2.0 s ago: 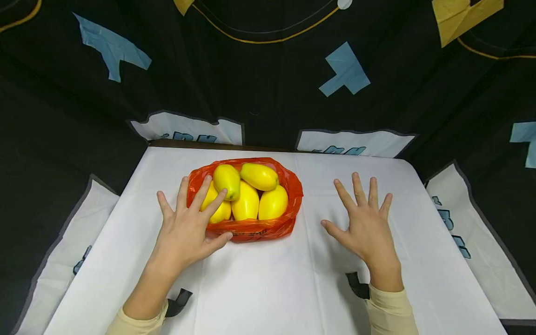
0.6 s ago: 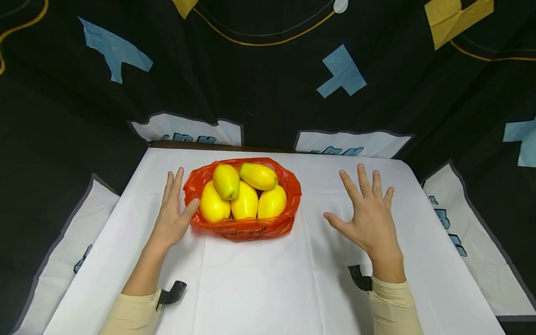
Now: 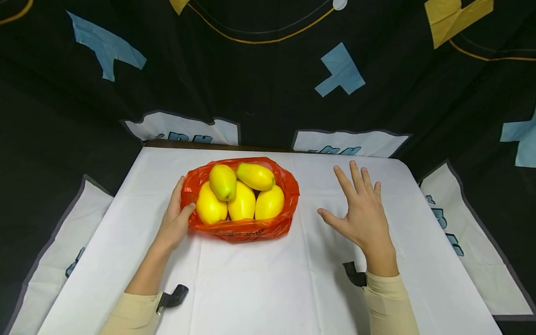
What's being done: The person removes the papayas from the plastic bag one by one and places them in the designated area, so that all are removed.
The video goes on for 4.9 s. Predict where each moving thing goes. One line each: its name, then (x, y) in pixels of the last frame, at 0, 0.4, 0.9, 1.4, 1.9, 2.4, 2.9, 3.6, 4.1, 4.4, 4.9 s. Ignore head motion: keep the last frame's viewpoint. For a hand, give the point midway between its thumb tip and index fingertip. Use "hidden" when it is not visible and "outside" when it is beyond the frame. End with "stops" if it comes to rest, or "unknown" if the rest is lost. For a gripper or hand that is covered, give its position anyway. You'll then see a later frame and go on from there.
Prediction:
right hand: (320, 190) (315, 185) (307, 179) (293, 175) (281, 173) (269, 170) (261, 169) (251, 173) (247, 178) stops

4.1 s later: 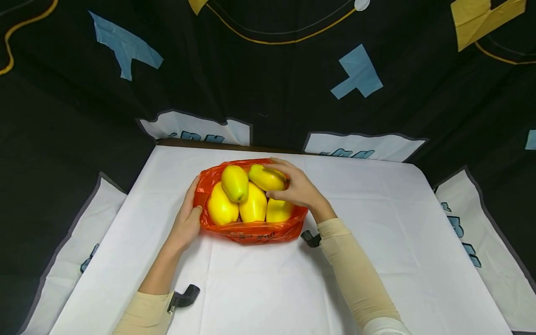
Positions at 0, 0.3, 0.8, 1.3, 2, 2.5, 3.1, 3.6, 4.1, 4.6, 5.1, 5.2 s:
yellow papaya: (267, 178) (267, 178) (267, 178) (267, 179) (271, 173) (278, 166) (297, 158) (313, 157) (325, 164) (330, 173) (332, 180) (332, 181)
right hand: (259, 180) (258, 182) (259, 182) (261, 181) (264, 175) (272, 170) (291, 161) (307, 159) (318, 165) (323, 173) (324, 179) (324, 181)

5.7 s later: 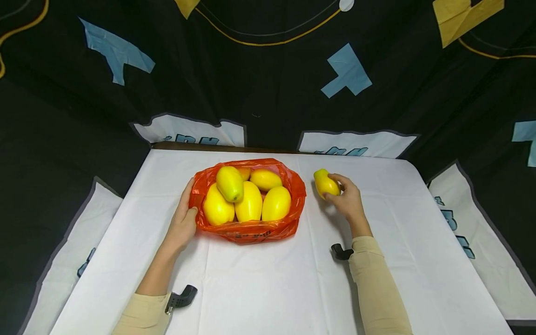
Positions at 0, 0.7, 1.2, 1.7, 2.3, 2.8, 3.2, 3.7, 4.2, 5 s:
right hand: (319, 184) (320, 188) (320, 187) (321, 180) (321, 169) (313, 161) (304, 156) (290, 155) (278, 154) (250, 158)

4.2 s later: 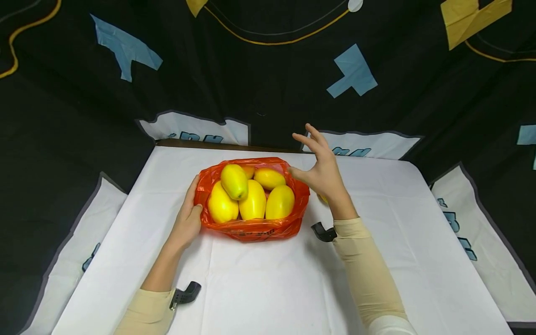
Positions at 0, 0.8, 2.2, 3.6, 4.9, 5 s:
yellow papaya with green tip: (234, 181) (234, 181) (234, 181) (236, 171) (295, 140) (300, 141)
right hand: (284, 153) (256, 156) (222, 177) (225, 175) (285, 143) (291, 142)

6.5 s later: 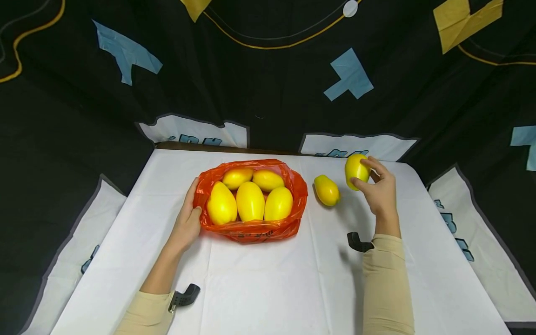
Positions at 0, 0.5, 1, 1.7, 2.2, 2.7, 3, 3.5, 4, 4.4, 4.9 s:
yellow papaya with green tip: (358, 172) (356, 188) (352, 195) (351, 195) (343, 194) stops
right hand: (349, 169) (348, 185) (344, 192) (345, 191) (362, 165) (356, 144) (343, 135) (314, 128) (281, 134) (256, 148) (240, 168)

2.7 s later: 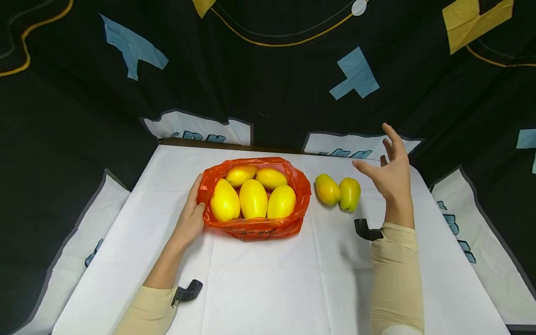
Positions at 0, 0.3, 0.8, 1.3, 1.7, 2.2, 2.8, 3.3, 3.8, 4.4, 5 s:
right hand: (361, 144) (349, 134) (319, 127) (286, 132) (261, 146) (244, 166) (238, 188) (241, 189) (242, 188) (240, 194) (239, 196)

